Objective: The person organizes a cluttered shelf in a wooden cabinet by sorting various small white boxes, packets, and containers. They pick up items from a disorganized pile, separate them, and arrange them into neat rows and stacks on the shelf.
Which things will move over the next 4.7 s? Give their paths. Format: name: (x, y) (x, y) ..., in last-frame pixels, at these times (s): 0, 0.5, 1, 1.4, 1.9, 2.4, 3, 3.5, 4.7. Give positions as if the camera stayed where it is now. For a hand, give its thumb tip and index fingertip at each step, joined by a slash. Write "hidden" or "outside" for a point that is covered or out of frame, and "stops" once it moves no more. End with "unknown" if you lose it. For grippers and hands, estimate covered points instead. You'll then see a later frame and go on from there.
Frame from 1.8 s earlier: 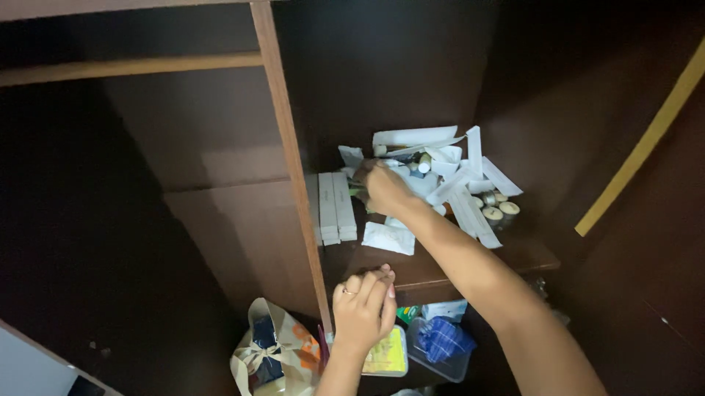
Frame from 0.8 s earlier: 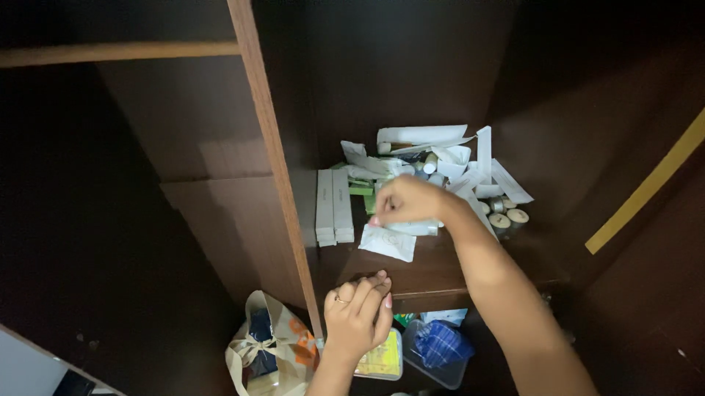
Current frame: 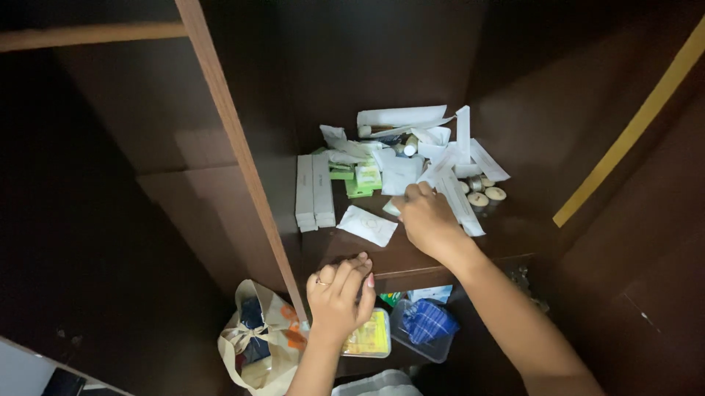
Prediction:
white square sachet: (367, 225) (354, 226) (366, 220) (348, 232) (326, 123) (314, 140) (306, 125) (320, 127) (329, 121)
left hand: (366, 275)/(367, 262) (366, 278)/(366, 267) (364, 279)/(365, 266) (367, 284)/(367, 263) (363, 285)/(364, 263) (365, 292)/(372, 272) (364, 288)/(373, 272) (362, 286)/(370, 268) (360, 280)/(368, 262)
right hand: (404, 214)/(398, 202) (361, 235)/(365, 223) (379, 228)/(368, 205) (355, 221)/(355, 210) (343, 115)/(345, 112) (322, 139)/(315, 131) (306, 144)/(305, 119) (323, 142)/(327, 139) (327, 116)/(333, 111)

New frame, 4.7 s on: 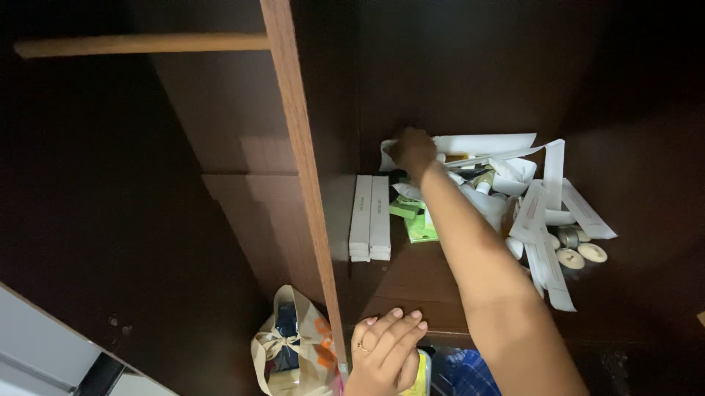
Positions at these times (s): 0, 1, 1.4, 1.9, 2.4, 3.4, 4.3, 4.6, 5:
white square sachet: (390, 154) (379, 157) (379, 129) (418, 155) stops
small white plastic container: (513, 176) (513, 176) (513, 176) (502, 182) (493, 188) (490, 137) (383, 163) (380, 170) (380, 169)
right hand: (388, 150)/(395, 144) (389, 151)/(388, 148) (394, 126)/(404, 130) (479, 181)/(471, 179) (496, 197)/(502, 189) (510, 127)/(507, 128) (412, 165)/(399, 161) (408, 167)/(397, 169) (411, 167)/(397, 169)

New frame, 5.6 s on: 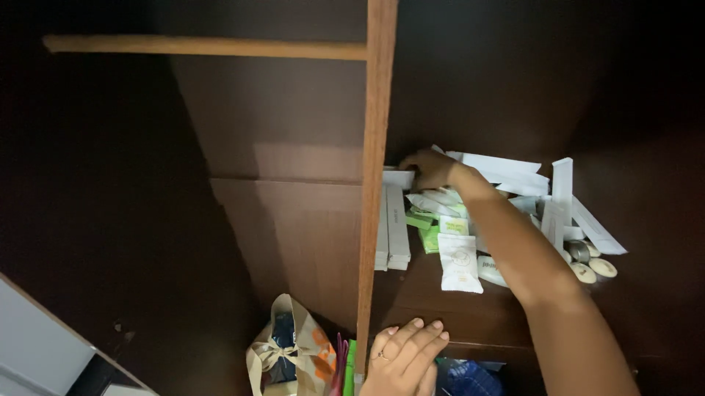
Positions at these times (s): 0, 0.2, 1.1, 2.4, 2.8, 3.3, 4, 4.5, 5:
long white paper packet: (553, 223) (553, 223) (553, 223) (553, 223) (555, 241) (511, 136) (393, 148) stops
right hand: (417, 189)/(401, 175) (411, 195)/(396, 171) (401, 185)/(408, 183) (543, 206)/(564, 211) (532, 224)/(541, 209) (504, 135)/(509, 132) (397, 147)/(398, 145) (444, 157)/(456, 159) (552, 247)/(572, 260)

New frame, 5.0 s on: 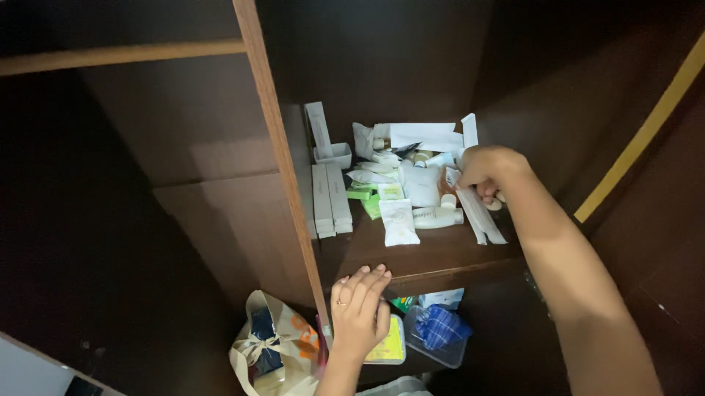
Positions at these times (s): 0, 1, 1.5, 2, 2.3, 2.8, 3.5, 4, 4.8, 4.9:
long white paper packet: (483, 212) (418, 183) (382, 187) (386, 112) (351, 118) (337, 127) stops
long white paper packet: (473, 217) (473, 217) (473, 217) (473, 217) (473, 217) (473, 217) (473, 217) (475, 206) (380, 106) (358, 109)
left hand: (380, 298)/(387, 273) (426, 218)/(403, 191) (386, 208)/(386, 209) (407, 216)/(403, 220) (417, 222)/(408, 239) (422, 220)/(409, 239) (422, 240)/(406, 259) (419, 243)/(405, 259) stops
right hand: (463, 190)/(480, 196) (401, 167)/(396, 145) (393, 189)/(388, 185) (391, 124)/(391, 117) (366, 116)/(359, 118) (349, 138)/(345, 142) (430, 155)/(444, 157) (471, 203)/(475, 191) (386, 119)/(388, 109) (366, 118)/(364, 111)

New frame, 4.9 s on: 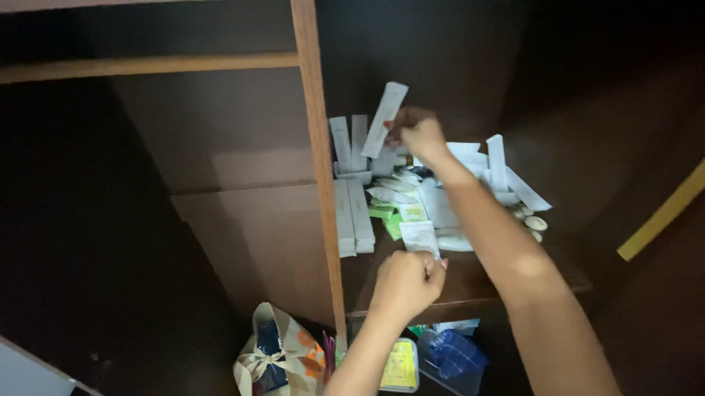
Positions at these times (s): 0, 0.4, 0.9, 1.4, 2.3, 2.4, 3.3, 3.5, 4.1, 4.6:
long white paper packet: (384, 120) (348, 135) (348, 142) stops
long white paper packet: (504, 236) (504, 236) (504, 236) (504, 236) (501, 215) (486, 201) (371, 132) (372, 134) (368, 131) (363, 138)
left hand: (440, 270)/(426, 285) (439, 265)/(428, 278) (435, 269)/(428, 280) (443, 271)/(430, 284) (443, 267)/(428, 281) (443, 267)/(429, 282) (440, 265)/(429, 278) (439, 265)/(431, 275) (443, 266)/(434, 276) (441, 269)/(438, 273)
right hand: (391, 129)/(389, 120) (351, 141)/(354, 141) (352, 145)/(359, 147) (452, 181)/(464, 184) (514, 206)/(498, 200) (514, 194)/(493, 181) (382, 140)/(378, 141) (373, 148)/(376, 151) (372, 141)/(373, 137) (421, 127)/(420, 123)

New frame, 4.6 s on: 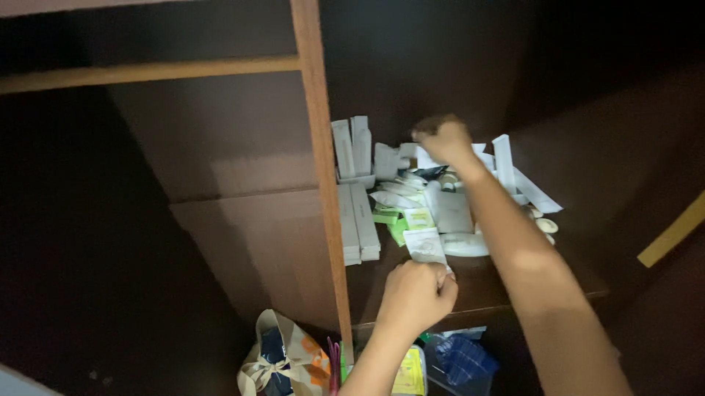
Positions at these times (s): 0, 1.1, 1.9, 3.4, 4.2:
long white paper packet: (503, 164) (506, 128) (392, 138) (368, 150) (368, 150)
left hand: (445, 284)/(441, 289) (449, 287)/(447, 294) (450, 289)/(437, 303) (449, 294)/(443, 301) (451, 293)/(450, 297)
right hand: (421, 136)/(420, 132) (503, 128)/(500, 127) (397, 145)/(408, 128) (386, 153)/(377, 152) (520, 187)/(521, 185)

